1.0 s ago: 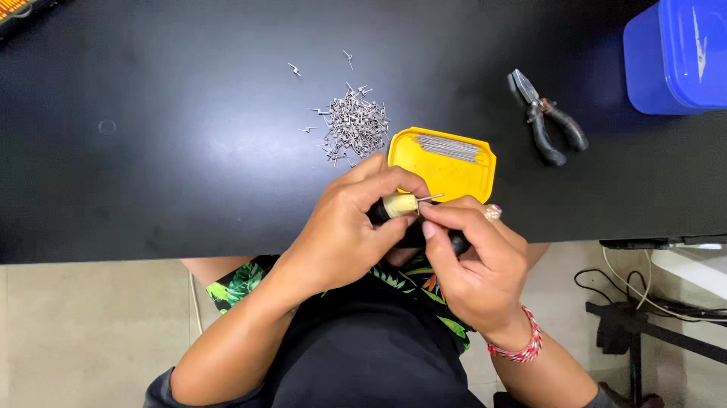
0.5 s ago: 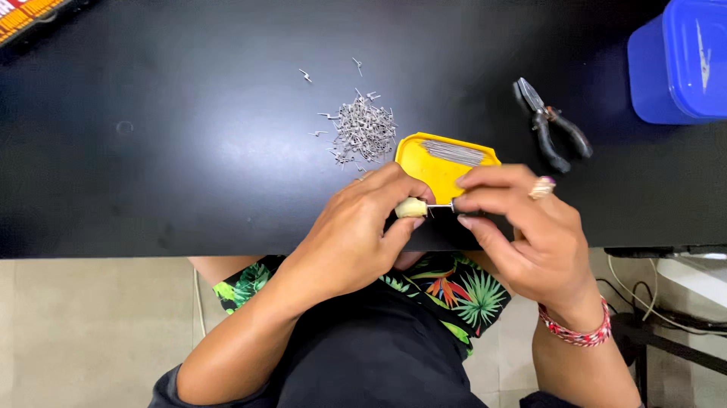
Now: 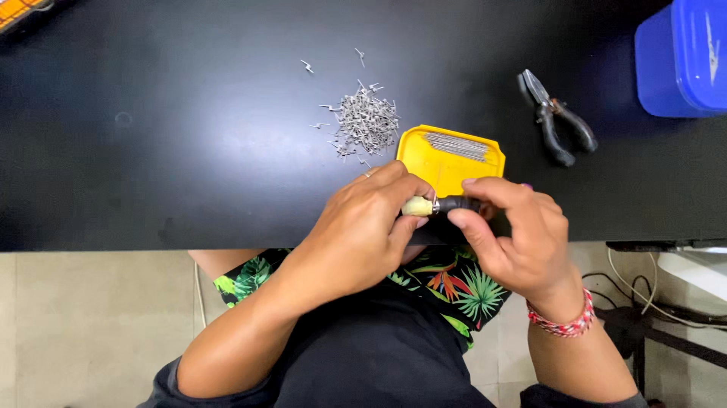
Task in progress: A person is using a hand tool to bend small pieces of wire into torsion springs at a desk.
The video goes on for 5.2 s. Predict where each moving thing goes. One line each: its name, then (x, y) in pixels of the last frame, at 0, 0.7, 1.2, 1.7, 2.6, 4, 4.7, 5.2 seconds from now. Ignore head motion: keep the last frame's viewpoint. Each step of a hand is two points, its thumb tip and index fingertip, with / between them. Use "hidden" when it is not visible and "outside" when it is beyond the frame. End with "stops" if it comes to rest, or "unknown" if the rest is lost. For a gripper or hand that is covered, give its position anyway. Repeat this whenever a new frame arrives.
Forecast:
black and yellow mandrel tool: (416, 206) (418, 192) (428, 238) (422, 248) (429, 230) (422, 225) (427, 213) (431, 217)
black winding tool: (460, 205) (504, 172) (494, 213) (484, 254) (495, 261) (468, 226) (463, 213) (466, 215)
small piece of wire: (435, 205) (435, 178) (450, 242) (447, 253) (457, 233) (443, 234) (443, 213) (446, 217)
left hand: (414, 219)/(427, 205) (432, 205)/(439, 190) (442, 255)/(452, 247) (440, 270)/(433, 267) (438, 250)/(448, 222) (427, 237)/(436, 223) (416, 221)/(439, 204) (414, 224)/(446, 196)
right hand: (453, 215)/(463, 197) (495, 184)/(512, 195) (470, 216)/(452, 202) (460, 245)/(444, 237) (464, 233)/(470, 236) (458, 239)/(472, 216) (464, 216)/(475, 218) (470, 209)/(472, 221)

